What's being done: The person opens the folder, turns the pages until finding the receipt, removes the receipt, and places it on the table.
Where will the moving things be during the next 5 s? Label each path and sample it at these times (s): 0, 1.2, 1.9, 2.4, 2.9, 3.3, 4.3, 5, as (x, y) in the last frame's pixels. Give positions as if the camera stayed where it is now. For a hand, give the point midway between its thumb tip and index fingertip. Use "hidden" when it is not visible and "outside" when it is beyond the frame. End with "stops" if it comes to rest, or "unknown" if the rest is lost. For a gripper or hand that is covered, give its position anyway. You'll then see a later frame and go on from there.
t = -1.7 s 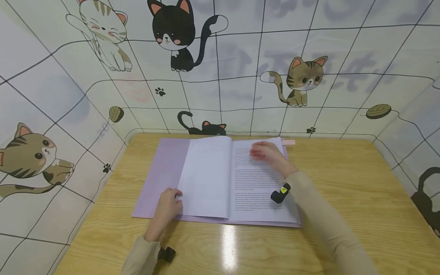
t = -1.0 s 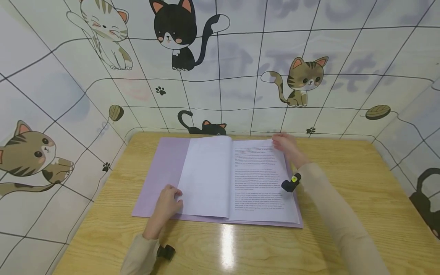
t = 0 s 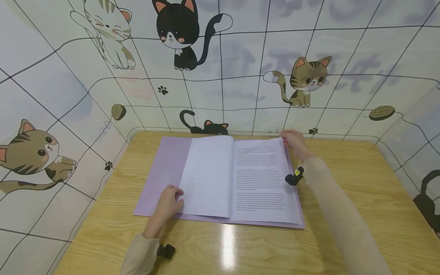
white page with small print: (263, 180) (263, 178) (262, 175) (260, 171) (255, 169) (245, 167) (215, 171) (209, 174)
right hand: (285, 133) (287, 139) (277, 146) (271, 154) (260, 155) (245, 155) (211, 162) (201, 168)

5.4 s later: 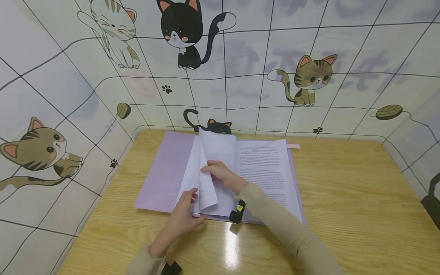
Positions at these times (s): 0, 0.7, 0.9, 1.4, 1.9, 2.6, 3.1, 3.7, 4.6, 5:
white page with small print: (212, 173) (215, 178) (215, 182) (212, 178) stops
left hand: (204, 203) (201, 198) (196, 197) (189, 194) (190, 199) stops
right hand: (204, 169) (203, 172) (201, 173) (210, 167) (228, 161) (264, 146) (285, 137) (292, 134) (288, 140) (287, 139)

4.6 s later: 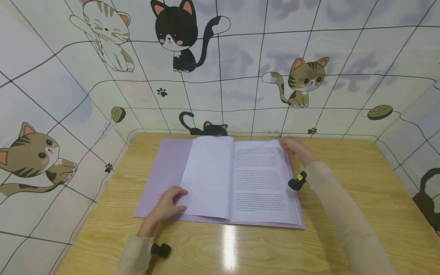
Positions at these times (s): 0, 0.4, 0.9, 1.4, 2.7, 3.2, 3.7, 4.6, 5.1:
white page with small print: (263, 181) (262, 181) (263, 180) (262, 175) (241, 169) (220, 169) (212, 171) (212, 176) (209, 181)
left hand: (189, 202) (188, 202) (189, 202) (189, 202) (189, 202) (191, 202) (195, 204) (196, 196) (186, 193)
right hand: (283, 141) (282, 140) (283, 138) (276, 141) (236, 153) (218, 158) (209, 161) (202, 167) (200, 170)

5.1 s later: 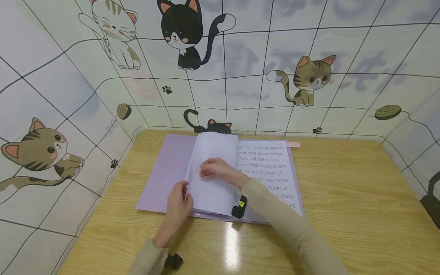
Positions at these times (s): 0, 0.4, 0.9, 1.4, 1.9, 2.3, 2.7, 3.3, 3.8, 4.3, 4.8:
white page with small print: (212, 179) (210, 177) (212, 174) (209, 170) stops
white page with large print: (266, 178) (266, 178) (266, 178) (266, 178) (266, 178) (266, 178) (262, 176) (260, 176) (261, 173) (261, 168) (258, 166)
right hand: (203, 168) (215, 162) (239, 155) (262, 148) (279, 145) (291, 140) (290, 138) (289, 138) (287, 140) (281, 147) (271, 154)

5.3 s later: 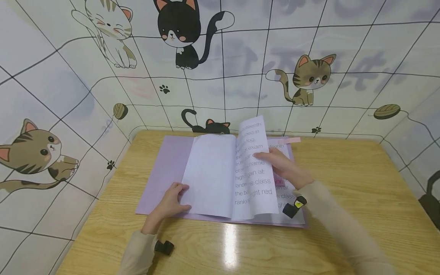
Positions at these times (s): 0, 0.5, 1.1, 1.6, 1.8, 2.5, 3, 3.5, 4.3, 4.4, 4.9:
white page with large print: (256, 168) (235, 166) (216, 168) (212, 171) (210, 171) (210, 174) stops
left hand: (192, 198) (191, 199) (192, 199) (191, 203) (193, 204) (192, 189) (186, 190) (184, 190) (187, 194) stops
right hand: (254, 154) (235, 152) (217, 155) (209, 158) (207, 160) (204, 164) (203, 162) (217, 158) (256, 154) (261, 154) (277, 156)

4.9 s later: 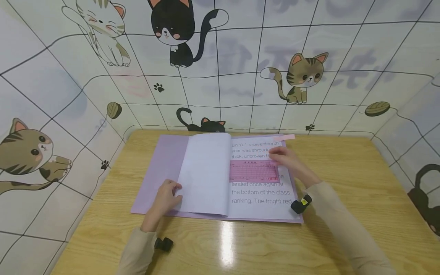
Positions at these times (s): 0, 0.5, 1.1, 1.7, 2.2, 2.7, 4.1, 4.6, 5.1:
pink receipt: (254, 171) (254, 171) (254, 172) (254, 173) (257, 170) (269, 168) (316, 174) (330, 179) (330, 182)
right hand: (272, 154) (275, 161) (273, 166) (272, 170) (276, 161) (288, 158) (340, 168) (350, 173) (353, 173)

